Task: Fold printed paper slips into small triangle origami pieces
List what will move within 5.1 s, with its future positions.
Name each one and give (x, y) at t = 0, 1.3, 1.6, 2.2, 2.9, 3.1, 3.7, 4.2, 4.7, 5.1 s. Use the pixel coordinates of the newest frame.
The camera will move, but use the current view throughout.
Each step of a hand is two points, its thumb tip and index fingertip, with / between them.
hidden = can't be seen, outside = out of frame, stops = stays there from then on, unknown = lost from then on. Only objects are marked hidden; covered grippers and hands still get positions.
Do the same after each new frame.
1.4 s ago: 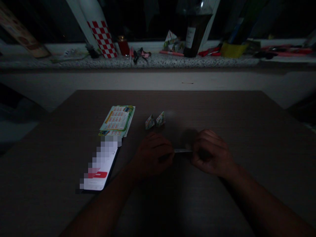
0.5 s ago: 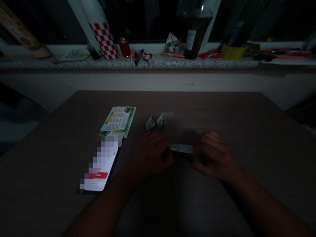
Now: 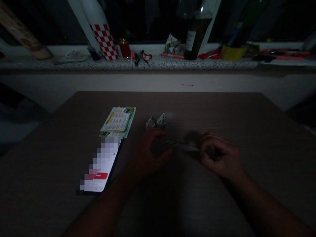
green and white printed paper slip: (184, 147) (186, 157) (185, 161) (181, 159) (180, 156) (180, 158) (178, 156) (177, 154) (176, 151) (174, 148)
left hand: (168, 149)/(166, 136) (183, 162)/(182, 154) (183, 161)/(184, 157) (178, 154)/(178, 156) (177, 154)/(180, 154) (176, 154)/(180, 154) (173, 148)/(174, 149) (171, 145)/(171, 146) (168, 142)/(169, 142) (166, 139)/(167, 140)
right hand: (200, 153)/(203, 155) (187, 160)/(194, 156) (185, 164)/(188, 158) (188, 158)/(186, 153) (189, 156)/(186, 156) (187, 157)/(184, 151) (185, 156)/(181, 152) (184, 152)/(184, 157) (182, 151)/(181, 154) (181, 151)/(180, 153)

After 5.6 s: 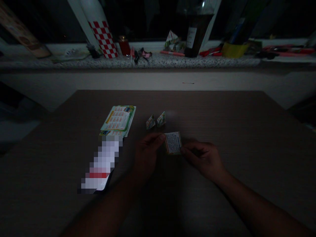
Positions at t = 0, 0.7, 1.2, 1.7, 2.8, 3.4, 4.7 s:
green and white printed paper slip: (173, 144) (171, 141) (178, 147) (180, 143) (180, 145) (179, 148) (177, 147)
left hand: (164, 136)/(164, 136) (163, 136)/(163, 135) (174, 148)/(175, 146) (174, 149)/(173, 143) (177, 162)/(180, 162) (172, 162)/(179, 162) (173, 146)/(169, 148)
right hand: (181, 149)/(180, 153) (180, 149)/(179, 153) (187, 150)/(184, 148) (187, 149)/(185, 146) (189, 151)/(181, 147) (184, 156)/(178, 150) (182, 153)/(178, 148)

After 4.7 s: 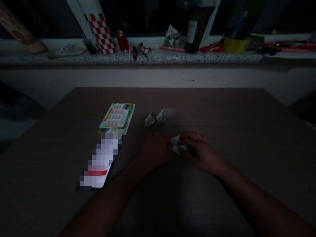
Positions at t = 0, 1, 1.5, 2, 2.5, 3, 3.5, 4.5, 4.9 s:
left hand: (172, 144)/(169, 145) (173, 142)/(169, 143) (173, 143)/(170, 143) (173, 142)/(169, 143) (176, 151)/(169, 144) (168, 147)/(164, 147) (162, 148)/(164, 140) (173, 151)/(175, 150) (181, 153)/(183, 154)
right hand: (181, 150)/(177, 146) (182, 151)/(177, 145) (181, 151)/(175, 144) (181, 152)/(173, 143) (181, 152)/(172, 143) (181, 152)/(173, 143) (182, 156)/(172, 144) (185, 150)/(182, 151) (185, 153)/(184, 153)

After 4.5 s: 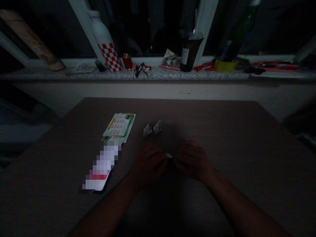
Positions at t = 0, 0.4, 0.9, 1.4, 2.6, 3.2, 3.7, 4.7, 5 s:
green and white printed paper slip: (169, 156) (173, 157) (169, 162) hidden (167, 159) (169, 174) (169, 161) (173, 160) (173, 160)
left hand: (165, 160)/(167, 159) (172, 162)/(173, 163) (166, 167)/(166, 167) (167, 166)/(166, 166) (163, 156)/(162, 153) (167, 169)/(166, 161) (158, 150)/(165, 154) (167, 157)/(167, 156) (167, 157)/(168, 156)
right hand: (175, 160)/(173, 161) (175, 162)/(175, 163) (170, 168)/(170, 169) (171, 169)/(169, 171) (177, 158)/(174, 156) (174, 175)/(170, 170) (173, 165)/(177, 169) (174, 163)/(177, 161) (173, 164)/(172, 162)

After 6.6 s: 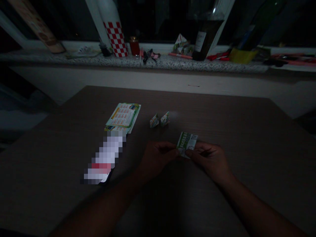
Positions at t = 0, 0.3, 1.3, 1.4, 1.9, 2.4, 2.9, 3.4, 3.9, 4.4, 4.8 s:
green and white printed paper slip: (187, 144) (188, 143) (185, 146) (185, 146) (185, 146) (184, 146) (185, 149) (185, 153) (180, 153) (184, 152) (183, 154)
left hand: (180, 152)/(181, 152) (178, 154)/(183, 150) (181, 152)/(182, 153) (181, 152)/(182, 153) (180, 152)/(182, 154) (177, 151)/(179, 153) (178, 152)/(179, 155) (179, 155)/(179, 158) (174, 153)/(172, 157) (181, 156)/(182, 154) (180, 156)/(180, 155)
right hand: (185, 151)/(185, 150) (187, 150)/(187, 150) (186, 153)/(185, 151) (186, 153)/(184, 151) (186, 153)/(185, 151) (188, 149)/(188, 157) (191, 148)/(190, 155) (195, 144)/(192, 155) (195, 151)/(189, 149) (190, 155)/(186, 154) (189, 158)/(186, 157)

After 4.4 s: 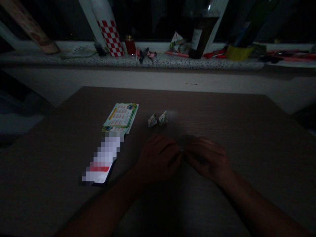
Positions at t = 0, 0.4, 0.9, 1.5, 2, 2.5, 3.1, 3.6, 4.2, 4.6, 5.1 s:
green and white printed paper slip: (181, 151) (180, 153) (180, 151) (179, 148) (184, 153) (186, 149) (181, 147) (188, 152) (181, 144) (186, 147) (188, 144)
left hand: (179, 155)/(180, 152) (178, 154)/(178, 154) (180, 153)/(177, 155) (165, 144)/(165, 146) (181, 156)/(181, 154) (183, 158)/(184, 158) (175, 144)/(175, 143) (180, 154)/(181, 153) (172, 147)/(173, 149) (178, 153)/(177, 158) (182, 154)/(180, 162)
right hand: (188, 154)/(183, 152) (187, 156)/(184, 155) (187, 160)/(185, 161) (193, 155)/(191, 157) (189, 157)/(188, 157) (190, 153)/(191, 155) (188, 148)/(191, 150) (185, 154)/(187, 155) (195, 145)/(196, 145) (189, 148)/(191, 149) (186, 152)/(190, 141)

